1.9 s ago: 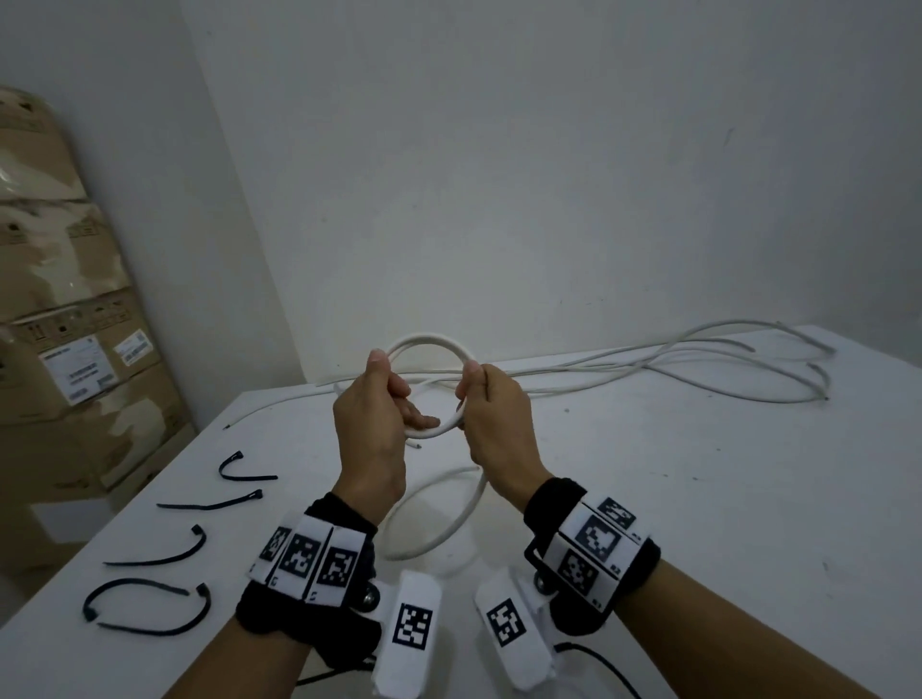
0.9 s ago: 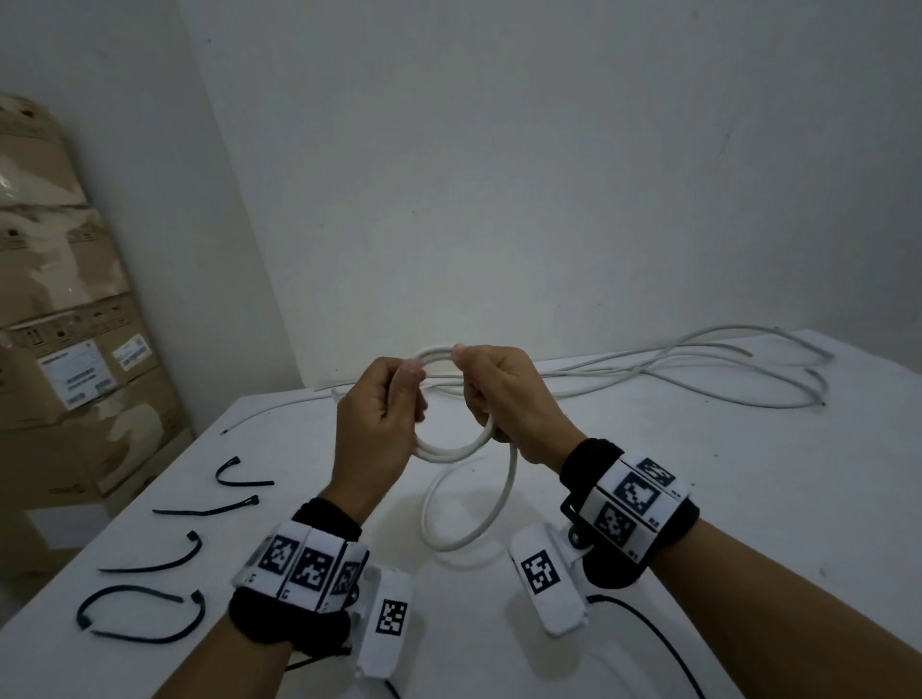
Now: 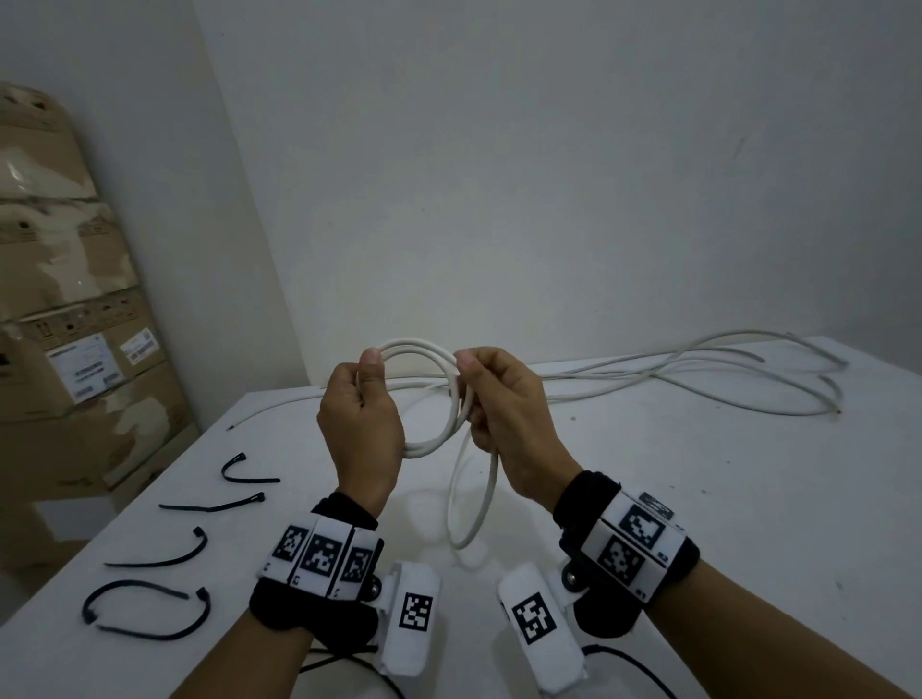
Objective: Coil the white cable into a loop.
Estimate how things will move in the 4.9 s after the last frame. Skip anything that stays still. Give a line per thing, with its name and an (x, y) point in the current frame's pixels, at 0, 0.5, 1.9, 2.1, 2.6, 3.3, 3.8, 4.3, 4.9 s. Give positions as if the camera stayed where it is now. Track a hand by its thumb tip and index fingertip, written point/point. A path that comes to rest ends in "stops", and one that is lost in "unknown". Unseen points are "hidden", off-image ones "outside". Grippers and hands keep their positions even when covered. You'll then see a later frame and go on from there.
white cable: (444, 429) (446, 466) (460, 469) (462, 468) (465, 469) (476, 470) (462, 457) (458, 455) (466, 459)
left hand: (365, 345)/(382, 385) (411, 354)/(404, 386) (409, 356)/(419, 397) (414, 360)/(424, 399) (416, 360)/(421, 399) (449, 374)/(455, 414) (424, 372)/(433, 400) (414, 379)/(431, 409) (436, 378)/(432, 409)
right hand: (463, 352)/(457, 373) (451, 374)/(448, 409) (458, 391)/(462, 384) (465, 403)/(464, 401) (460, 391)/(453, 418) (470, 394)/(459, 403) (458, 400)/(471, 420) (463, 384)/(465, 415) (446, 375)/(450, 411)

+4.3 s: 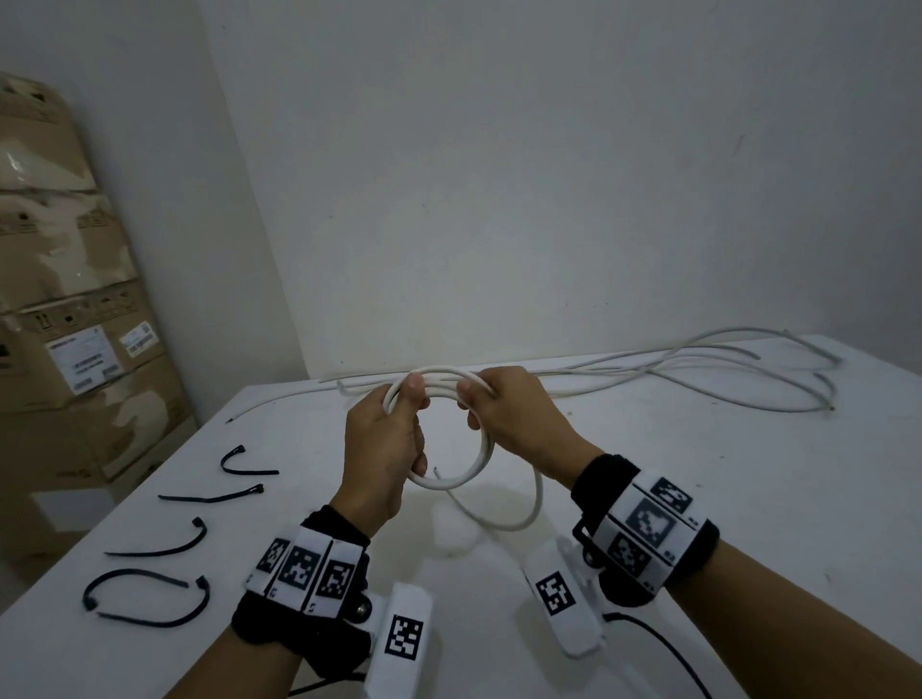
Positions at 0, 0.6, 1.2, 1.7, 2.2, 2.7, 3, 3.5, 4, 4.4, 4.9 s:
white cable: (455, 447) (462, 451) (451, 441) (446, 444) (443, 445) (424, 409) (421, 406) (431, 421) (419, 395) (436, 406) (440, 424)
left hand: (412, 372)/(428, 402) (434, 370)/(429, 402) (408, 364)/(413, 392) (396, 351)/(412, 388) (412, 350)/(421, 384) (370, 345)/(384, 386) (358, 347)/(386, 387) (412, 344)/(408, 372) (374, 344)/(383, 377) (379, 364)/(386, 394) (394, 382)/(387, 387)
right hand: (461, 378)/(462, 407) (444, 368)/(447, 403) (457, 351)/(448, 386) (446, 367)/(442, 390) (435, 354)/(442, 392) (441, 349)/(435, 386) (454, 334)/(442, 376) (443, 328)/(441, 376) (468, 347)/(441, 373) (471, 354)/(436, 376) (477, 377)/(456, 387)

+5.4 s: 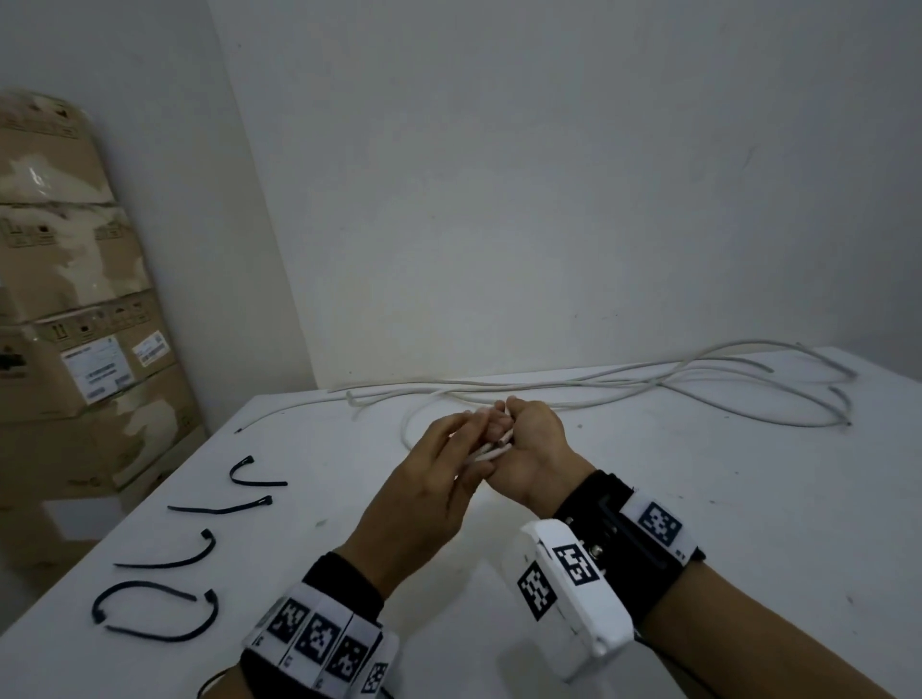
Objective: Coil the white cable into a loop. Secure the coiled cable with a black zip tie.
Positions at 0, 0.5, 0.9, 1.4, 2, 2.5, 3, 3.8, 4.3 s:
white cable: (487, 447) (483, 403) (481, 419) (445, 428) (432, 451) (409, 477) (371, 504) (189, 515) (120, 537)
black zip tie: (177, 638) (177, 638) (177, 638) (177, 638) (177, 638) (177, 638) (177, 638) (177, 638) (69, 655)
left hand: (486, 456)/(488, 405) (464, 408)/(477, 416) (491, 437)/(499, 440) (400, 372)/(410, 409) (386, 386)/(408, 421) (374, 403)/(397, 434) (324, 420)/(370, 454) (154, 442)/(164, 477) (80, 464)/(98, 503)
right hand: (499, 401)/(499, 407) (491, 382)/(485, 389) (493, 392)/(486, 397) (478, 363)/(509, 387) (449, 382)/(445, 408) (418, 397)/(410, 419) (377, 428)/(358, 442) (307, 466)/(298, 478) (220, 620)/(203, 619)

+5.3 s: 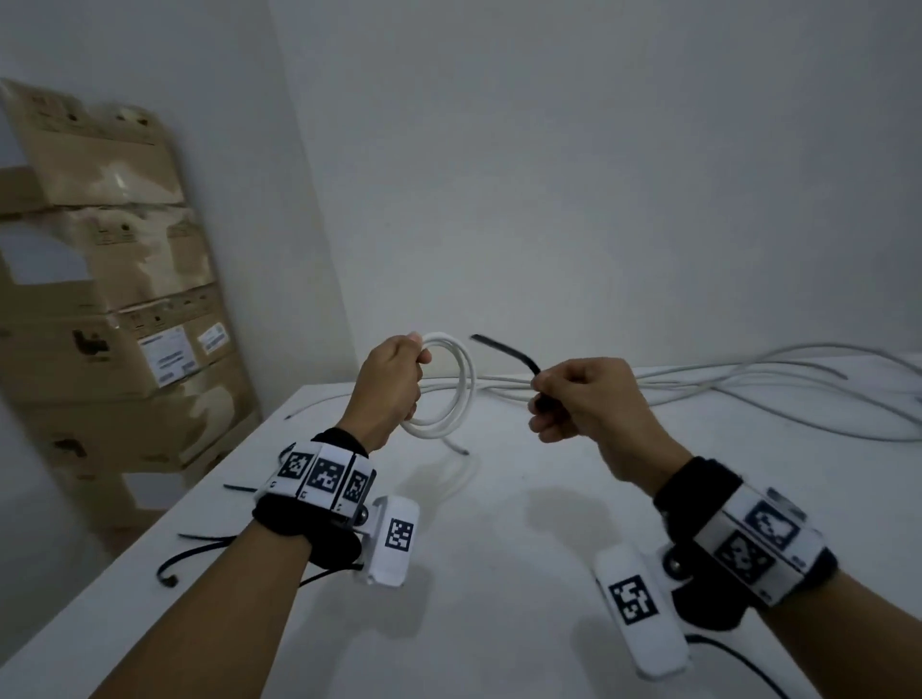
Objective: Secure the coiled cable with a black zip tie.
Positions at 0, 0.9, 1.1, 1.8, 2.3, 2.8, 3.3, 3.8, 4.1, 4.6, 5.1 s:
white cable: (439, 386) (492, 421) (492, 419) (506, 444) (494, 446) (501, 447) (505, 452) (515, 442) (523, 447) (541, 472) (568, 496)
black zip tie: (521, 357) (485, 352) (485, 349) (500, 369) (514, 372) (520, 380) (527, 405) (527, 361) (534, 363) (549, 377) (568, 390)
left hand: (412, 332)/(427, 361) (474, 353)/(470, 354) (479, 350)/(487, 351) (494, 366)/(506, 370) (489, 374)/(505, 387) (492, 375)/(509, 388) (501, 384)/(521, 411) (502, 363)/(525, 345) (509, 369)/(530, 339) (521, 384)/(539, 388) (562, 403)/(556, 426)
right hand: (544, 381)/(535, 394) (498, 380)/(491, 399) (503, 376)/(496, 397) (514, 359)/(507, 367) (515, 361)/(518, 376) (518, 363)/(520, 383) (509, 374)/(512, 374) (513, 320)/(520, 332) (523, 314)/(526, 323) (537, 319)/(549, 325) (545, 318)/(554, 324)

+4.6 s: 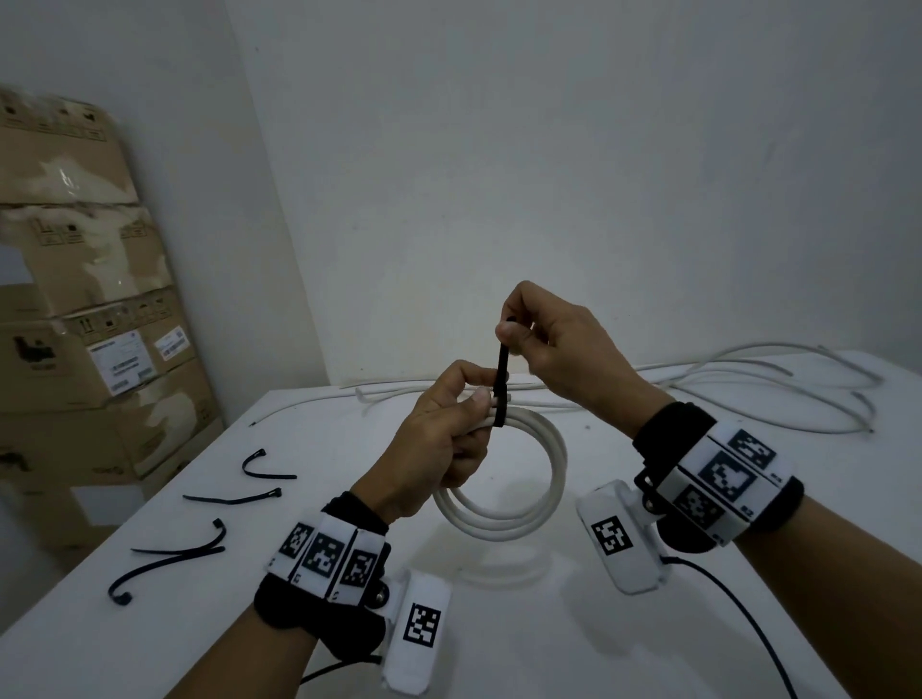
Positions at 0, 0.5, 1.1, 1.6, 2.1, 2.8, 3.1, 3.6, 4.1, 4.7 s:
white cable: (503, 473) (529, 496) (516, 501) (511, 467) (500, 411) (485, 430) (495, 444) (489, 465) (480, 488) (480, 488)
black zip tie: (501, 380) (522, 391) (524, 392) (485, 358) (476, 328) (474, 339) (490, 360) (479, 397) (456, 438) (455, 435)
left hand: (483, 386)/(500, 390) (522, 404)/(517, 427) (528, 406)/(515, 423) (496, 375)/(494, 394) (435, 372)/(478, 409) (430, 388)/(450, 417) (459, 420)/(468, 425) (454, 447)/(445, 433) (454, 488)/(440, 467) (458, 471)/(440, 461)
right hand: (499, 322)/(509, 329) (506, 321)/(514, 328) (518, 323)/(525, 331) (523, 313)/(527, 331) (528, 395)/(518, 416) (516, 395)/(512, 390) (526, 415)/(519, 401) (519, 441)/(513, 436) (508, 472)/(513, 453) (509, 471)/(517, 459)

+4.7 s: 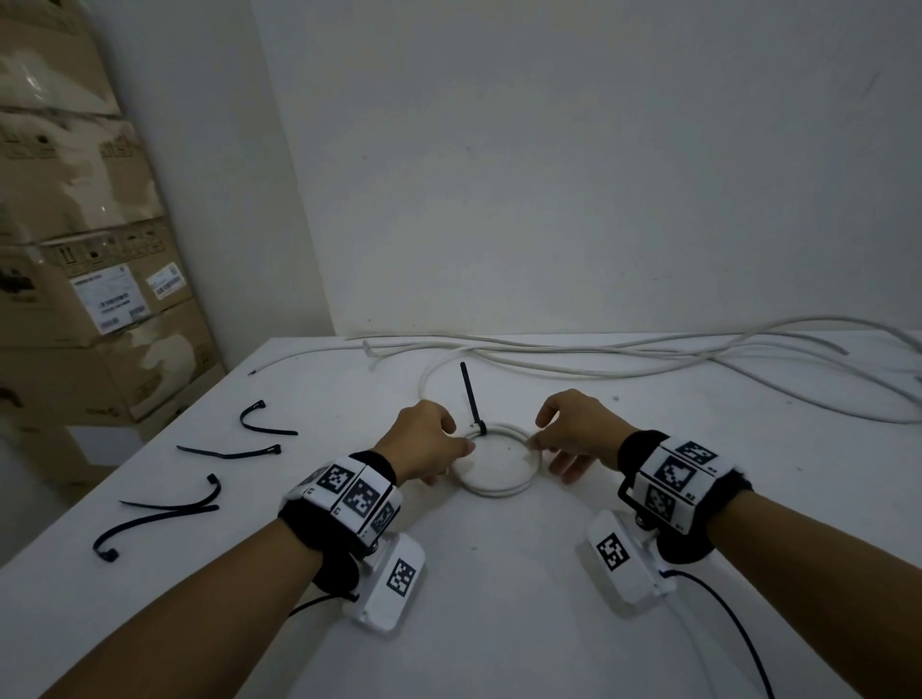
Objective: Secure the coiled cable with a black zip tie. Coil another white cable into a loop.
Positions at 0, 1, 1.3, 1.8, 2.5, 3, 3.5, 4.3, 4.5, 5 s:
black zip tie: (473, 401) hidden hidden hidden (495, 415) stops
white cable: (671, 369) (616, 373) (622, 351) (662, 202) (749, 140) (849, 71) outside (759, 222) (824, 241) (815, 186)
left hand: (475, 440)/(454, 428) (559, 352)/(544, 328) (554, 357)/(543, 322) (543, 309)/(514, 256) (548, 187)/(553, 217) (585, 181)/(584, 200) (625, 198)/(621, 225) (739, 529)/(733, 484) (692, 412)/(724, 542) (495, 277)/(463, 264)
right hand: (531, 444)/(540, 430) (606, 390)/(610, 367) (620, 354)/(619, 361) (677, 197)/(666, 210) (788, 240)/(786, 248) (829, 111)/(851, 132) outside outside outside (880, 136)/(874, 158)

